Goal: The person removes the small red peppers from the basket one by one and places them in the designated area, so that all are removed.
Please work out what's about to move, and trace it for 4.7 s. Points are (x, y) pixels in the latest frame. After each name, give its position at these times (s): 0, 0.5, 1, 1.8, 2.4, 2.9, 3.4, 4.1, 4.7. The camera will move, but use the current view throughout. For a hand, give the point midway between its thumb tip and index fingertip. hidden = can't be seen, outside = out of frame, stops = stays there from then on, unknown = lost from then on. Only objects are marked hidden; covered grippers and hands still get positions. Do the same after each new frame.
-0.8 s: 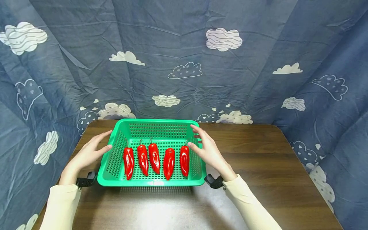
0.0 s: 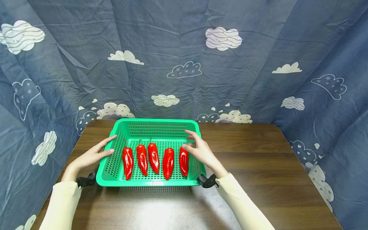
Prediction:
small red pepper: (184, 160) (184, 160) (184, 160) (182, 159) (182, 159) (177, 159) (175, 157) (175, 152) (178, 148)
right hand: (189, 137) (186, 139) (184, 140) (182, 147) (180, 151) (178, 152) (177, 148) (178, 143) (181, 139)

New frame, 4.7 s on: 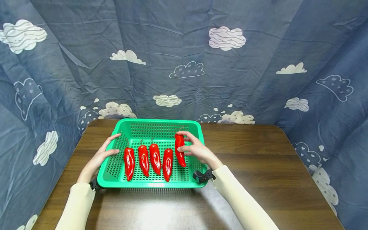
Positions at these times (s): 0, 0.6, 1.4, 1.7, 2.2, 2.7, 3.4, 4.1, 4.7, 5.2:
small red pepper: (180, 149) (188, 147) (201, 144) (206, 144) (214, 146) (217, 148) (217, 152) (215, 155) stops
right hand: (183, 140) (191, 137) (205, 135) (210, 134) (219, 136) (222, 139) (221, 144) (219, 146) stops

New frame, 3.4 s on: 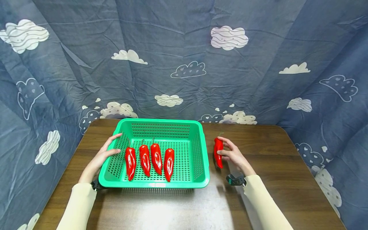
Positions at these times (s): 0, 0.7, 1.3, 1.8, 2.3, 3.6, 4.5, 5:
right hand: (223, 144) (220, 146) (218, 147) (219, 148) (223, 145) (216, 135) (199, 136) (192, 136)

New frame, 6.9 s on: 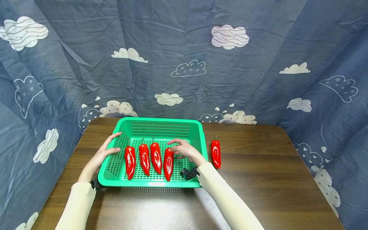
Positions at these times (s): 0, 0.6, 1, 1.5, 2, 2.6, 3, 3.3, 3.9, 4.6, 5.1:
small red pepper: (168, 164) (168, 163) (168, 163) (167, 160) (169, 155) (172, 152) (176, 150) (179, 150) (187, 148) (199, 146) (207, 146)
right hand: (174, 146) (172, 152) (172, 153) (171, 148) (172, 144) (175, 140) (179, 138) (183, 137) (191, 135) (203, 134) (211, 134)

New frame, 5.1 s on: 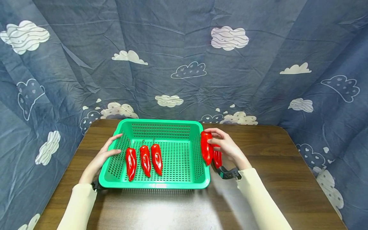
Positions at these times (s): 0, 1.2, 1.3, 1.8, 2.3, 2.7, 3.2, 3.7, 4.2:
small red pepper: (207, 148) (224, 151) (225, 152) (227, 154) (227, 156) stops
right hand: (212, 135) (228, 140) (228, 140) (233, 143) (232, 145) (231, 147) (232, 146) (236, 143) (232, 139)

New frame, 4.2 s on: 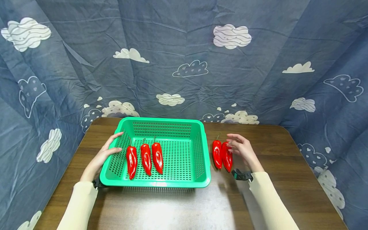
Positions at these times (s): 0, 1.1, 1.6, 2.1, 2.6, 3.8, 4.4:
right hand: (233, 138) (212, 132) (200, 133) (191, 134) (184, 136) (169, 140) (166, 143)

